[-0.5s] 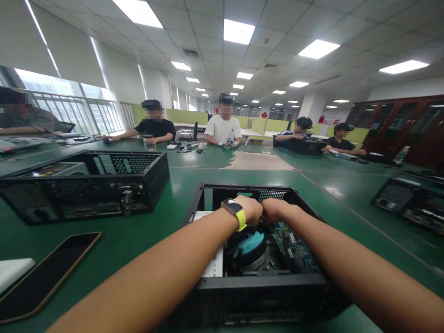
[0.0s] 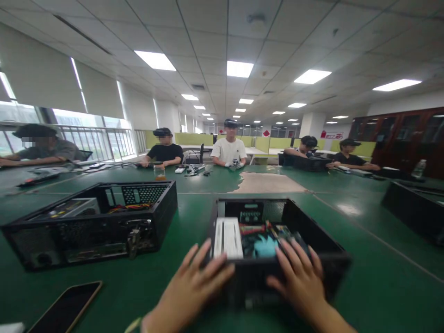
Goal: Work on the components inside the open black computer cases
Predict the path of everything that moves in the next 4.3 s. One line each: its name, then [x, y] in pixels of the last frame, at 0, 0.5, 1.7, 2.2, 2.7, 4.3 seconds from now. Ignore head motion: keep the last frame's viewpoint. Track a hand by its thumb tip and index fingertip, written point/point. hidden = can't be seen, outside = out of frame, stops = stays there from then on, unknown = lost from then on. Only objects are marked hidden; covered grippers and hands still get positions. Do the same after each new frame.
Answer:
black computer case with teal fan: [269, 250] [313, 177] stops
large black computer case with drive cage: hidden [401, 252] [302, 324] outside outside [251, 249]
right hand: [273, 268]/[270, 247] [247, 314]/[250, 263] outside [272, 328]/[267, 314] [273, 312]/[267, 298] [274, 246]/[274, 224]

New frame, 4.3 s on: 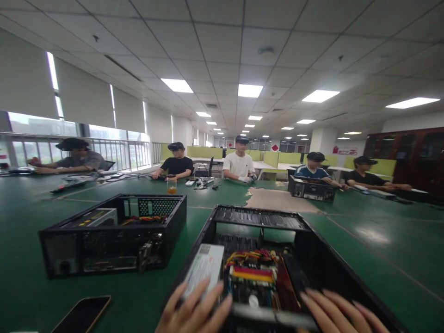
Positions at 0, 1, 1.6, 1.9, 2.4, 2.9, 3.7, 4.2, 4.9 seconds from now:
large black computer case with drive cage: [260, 273] [246, 196] stops
left hand: [222, 280]/[230, 256] [248, 320]/outside outside outside [247, 332]/outside outside stops
right hand: [284, 271]/[284, 247] [252, 330]/outside outside stops

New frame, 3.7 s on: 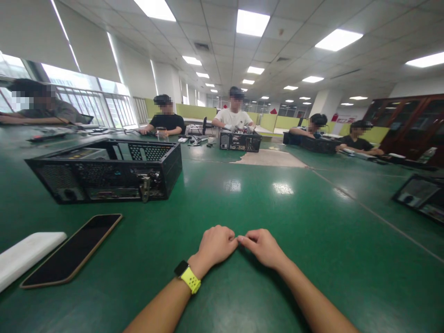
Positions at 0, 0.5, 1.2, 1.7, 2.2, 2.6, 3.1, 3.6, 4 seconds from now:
black computer case with red graphics card: [422, 196] [422, 196] [422, 196] [422, 196] [422, 196] [422, 196] [422, 196] [346, 196] [341, 208]
left hand: [236, 238]/[227, 248] [234, 238]/[228, 249] [233, 238]/[228, 249] [233, 239]/[227, 249] [232, 238]/[227, 248] [236, 237]/[226, 248] [237, 237]/[226, 248] [235, 236]/[224, 247] [251, 181]/[234, 190]
right hand: [239, 238]/[247, 251] [239, 238]/[247, 251] [239, 237]/[247, 251] [239, 238]/[248, 250] [239, 239]/[247, 250] [246, 243]/[245, 249] [357, 240]/[351, 234] [347, 183]/[350, 193] [336, 197]/[337, 208]

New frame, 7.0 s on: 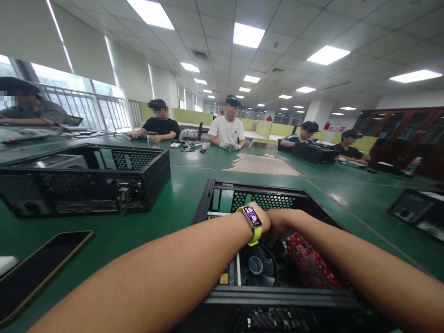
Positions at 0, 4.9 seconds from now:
black computer case with red graphics card: [271, 257] [291, 144]
black computer case with white-labelled power supply: [420, 212] [310, 206]
left hand: [272, 239]/[269, 232] [219, 201]/[212, 217]
right hand: [272, 250]/[265, 236] [303, 195]/[306, 205]

